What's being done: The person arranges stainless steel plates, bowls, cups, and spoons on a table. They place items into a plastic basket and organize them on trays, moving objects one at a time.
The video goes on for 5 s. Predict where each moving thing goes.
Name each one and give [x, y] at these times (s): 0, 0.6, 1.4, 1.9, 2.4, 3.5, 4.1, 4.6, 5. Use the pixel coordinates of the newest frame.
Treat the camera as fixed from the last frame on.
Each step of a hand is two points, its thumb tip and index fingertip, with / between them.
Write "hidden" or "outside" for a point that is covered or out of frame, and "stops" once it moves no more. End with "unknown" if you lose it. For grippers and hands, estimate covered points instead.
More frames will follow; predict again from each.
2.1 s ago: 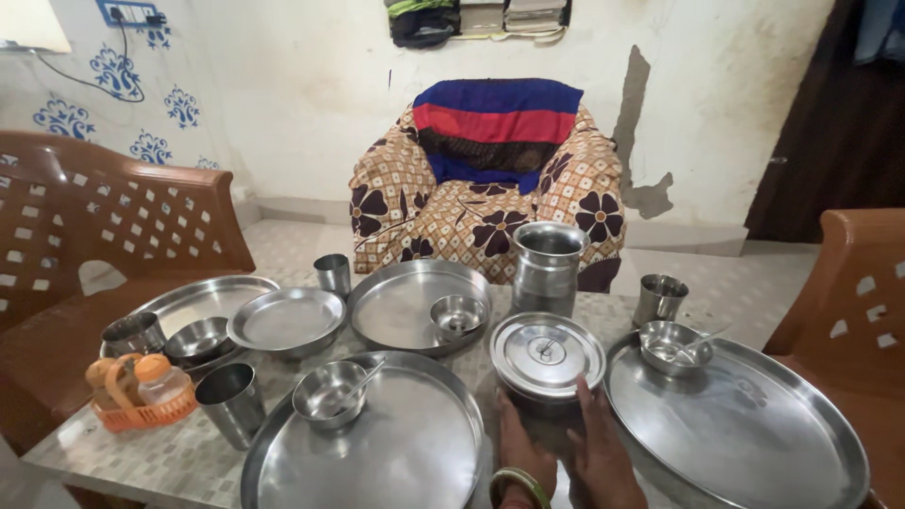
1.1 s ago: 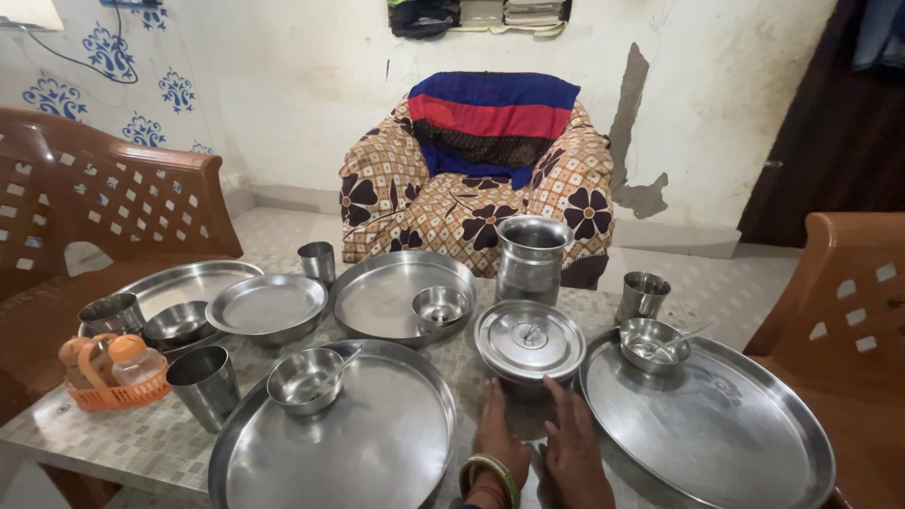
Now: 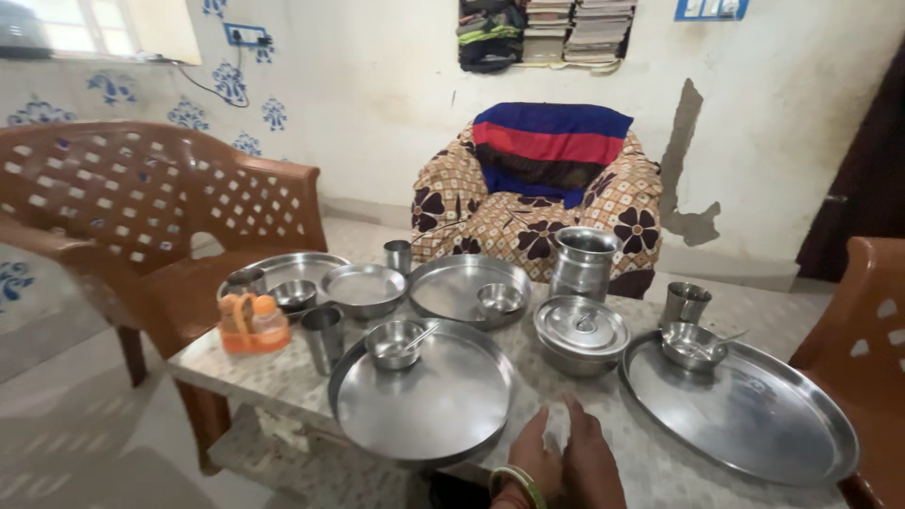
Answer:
orange plastic basket with shakers: [253, 324] [253, 324] [253, 324] [253, 324] [253, 324] [253, 324] [279, 320] [262, 327] [234, 338]
left hand: [553, 440]/[544, 408] [467, 420]/[466, 376] [427, 262]/[432, 234] [408, 292]/[400, 268] [329, 282]/[316, 273] [339, 314]/[326, 323] [266, 284]/[261, 283] [272, 336]/[262, 311] [240, 339]/[238, 322]
right hand: [565, 453]/[568, 396] [544, 410]/[545, 405] [437, 258]/[441, 251] [435, 278]/[439, 263] [390, 258]/[393, 252] [397, 249]/[402, 252] [311, 243]/[306, 228] [258, 282]/[246, 278] [248, 264]/[243, 269]

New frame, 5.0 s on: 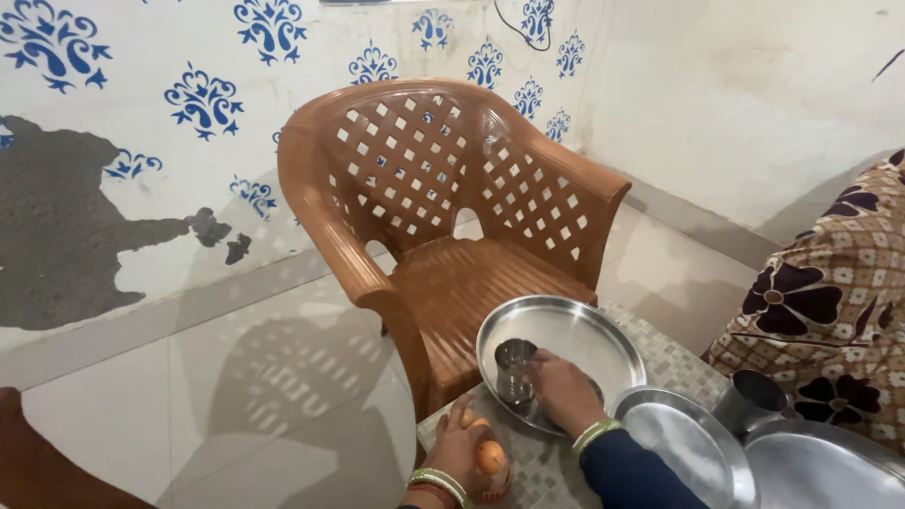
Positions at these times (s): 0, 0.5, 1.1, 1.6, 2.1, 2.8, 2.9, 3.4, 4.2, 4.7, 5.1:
small steel plate covering a bowl: [686, 445] [686, 445] [686, 445] [686, 445] [689, 467] [695, 494] [697, 495] [697, 480] stops
wide steel cup: [515, 370] [484, 387] [489, 401] [494, 413] [494, 413] [494, 413] [494, 413] [494, 413] [485, 400] stops
small steel bowl: [577, 400] [577, 400] [577, 400] [577, 400] [577, 400] [577, 400] [577, 400] [577, 400] [577, 400] [552, 399] [533, 396]
steel spoon: [586, 415] [586, 415] [586, 415] [586, 415] [586, 415] [586, 415] [586, 415] [586, 415] [586, 415] [559, 409] [544, 407]
left hand: [495, 477]/[496, 441] [488, 482]/[490, 444] [511, 486]/[496, 425] [628, 445]/[607, 410] [622, 432]/[613, 388] [617, 448]/[612, 398] [624, 451]/[613, 400] [533, 399]/[537, 379] [503, 439]/[486, 406] [507, 439]/[485, 417] [503, 441]/[483, 417]
right hand: [530, 373]/[521, 373] [503, 400]/[498, 397] [529, 416]/[508, 394] [738, 440]/[744, 411] [752, 484]/[757, 453] outside/[751, 481] outside/[758, 485] [607, 430]/[618, 432] [592, 430]/[596, 428] [588, 414]/[577, 419] [578, 411]/[561, 408]

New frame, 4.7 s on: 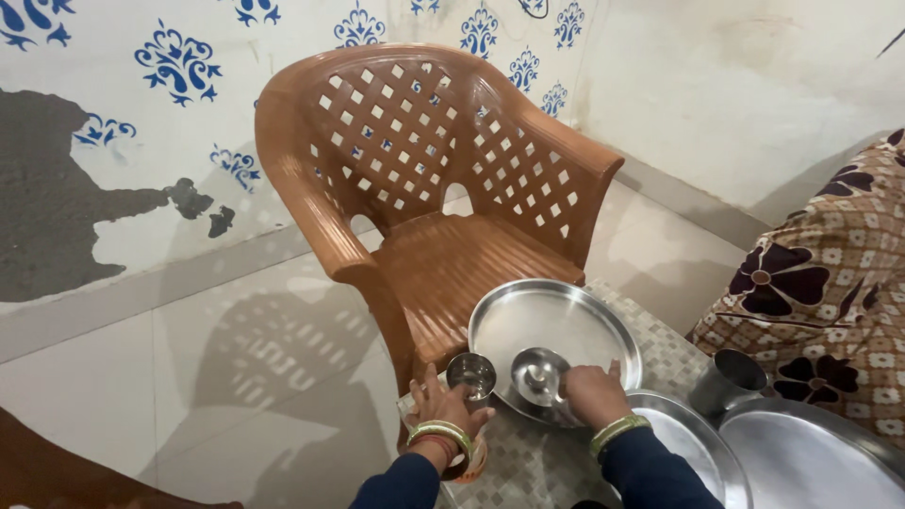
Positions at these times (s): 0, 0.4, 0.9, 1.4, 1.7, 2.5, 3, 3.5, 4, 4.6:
small steel plate covering a bowl: [689, 452] [689, 452] [689, 452] [689, 452] [689, 452] [689, 452] [689, 452] [666, 460] [654, 464] [650, 466]
orange plastic basket with shakers: [470, 460] [470, 460] [470, 460] [503, 478] [509, 450] [527, 454] [515, 437] stops
small steel bowl: [540, 376] [521, 373] [531, 376] stops
left hand: [493, 417]/[471, 394] [489, 418]/[470, 394] [499, 426]/[477, 375] [491, 423]/[439, 365] [494, 426]/[442, 369] [526, 460]/[505, 454] [610, 465]/[595, 415] [606, 452]/[594, 441] [584, 443]/[578, 435] [574, 428]/[568, 415]
right hand: [576, 391]/[565, 396] [567, 388]/[549, 384] [518, 470]/[505, 436] [501, 485]/[502, 452] [530, 463]/[504, 416] [552, 454]/[544, 428] [698, 471]/[704, 441] outside/[749, 506] outside outside

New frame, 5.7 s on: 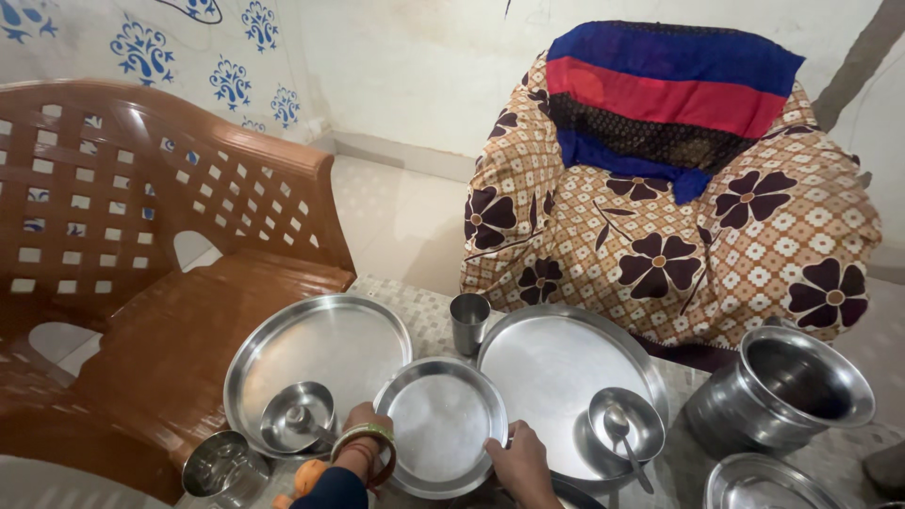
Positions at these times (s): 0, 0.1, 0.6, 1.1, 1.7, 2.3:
left hand: [382, 418]/[379, 415] [381, 416]/[377, 415] [394, 421]/[382, 428] [396, 417]/[386, 417] [585, 413]/[573, 387] [708, 463]/[704, 445]
right hand: [488, 440]/[506, 436] [489, 440]/[506, 437] [490, 435]/[500, 434] [496, 435]/[508, 432] [591, 423]/[593, 419] [785, 421]/[819, 393]

